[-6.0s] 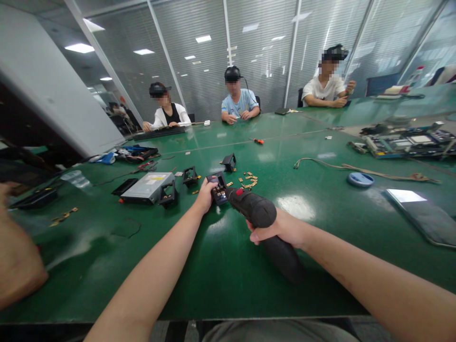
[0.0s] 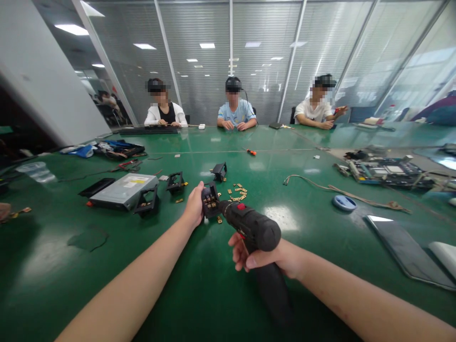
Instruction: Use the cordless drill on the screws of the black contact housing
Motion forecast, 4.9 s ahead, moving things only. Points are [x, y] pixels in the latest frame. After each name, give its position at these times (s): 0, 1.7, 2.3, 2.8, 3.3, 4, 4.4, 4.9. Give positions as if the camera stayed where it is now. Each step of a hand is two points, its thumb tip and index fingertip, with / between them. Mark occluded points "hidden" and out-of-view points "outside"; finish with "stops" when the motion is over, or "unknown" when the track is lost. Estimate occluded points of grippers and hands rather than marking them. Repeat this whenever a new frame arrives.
black and red cordless drill: [255, 230] [256, 247] [259, 228] [261, 212] [244, 208] [255, 197] [257, 197] [255, 194]
black contact housing: [210, 201] hidden hidden [206, 198] [199, 196] stops
right hand: [246, 274]/[232, 247] [240, 263]/[230, 260] unknown

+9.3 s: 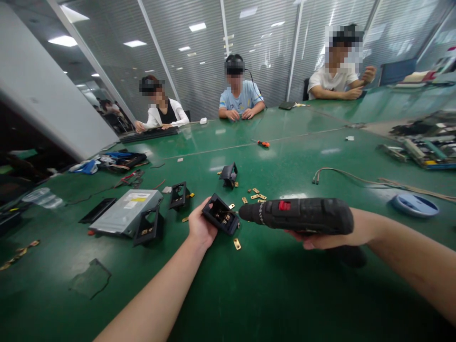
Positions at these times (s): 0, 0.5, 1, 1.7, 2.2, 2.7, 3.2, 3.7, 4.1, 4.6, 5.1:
right hand: [307, 248]/[298, 242] [306, 245]/[296, 240] [308, 243]/[298, 240] [308, 246]/[295, 238] [308, 246]/[297, 239] [308, 247]/[298, 240] [308, 249]/[294, 237] stops

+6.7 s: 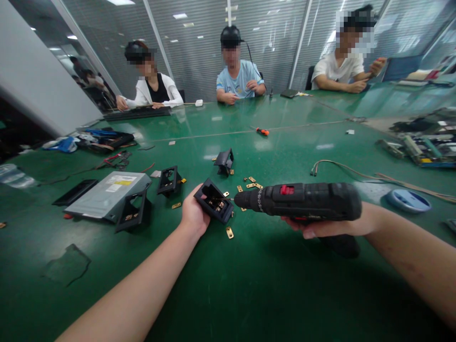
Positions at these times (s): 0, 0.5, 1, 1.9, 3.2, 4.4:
right hand: [305, 239]/[289, 228] [306, 240]/[287, 227] [307, 238]/[274, 209] [306, 238]/[275, 212] [305, 237]/[292, 231] [305, 239]/[290, 227]

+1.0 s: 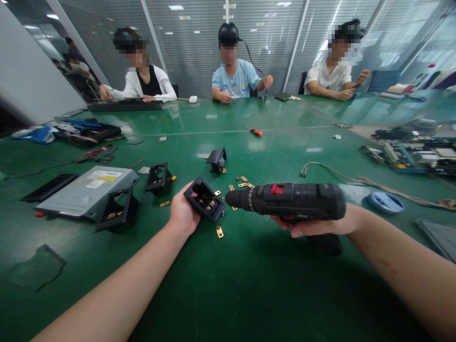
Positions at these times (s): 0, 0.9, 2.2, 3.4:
right hand: [295, 238]/[264, 209] [294, 238]/[266, 212] [293, 236]/[281, 231] [293, 239]/[279, 227]

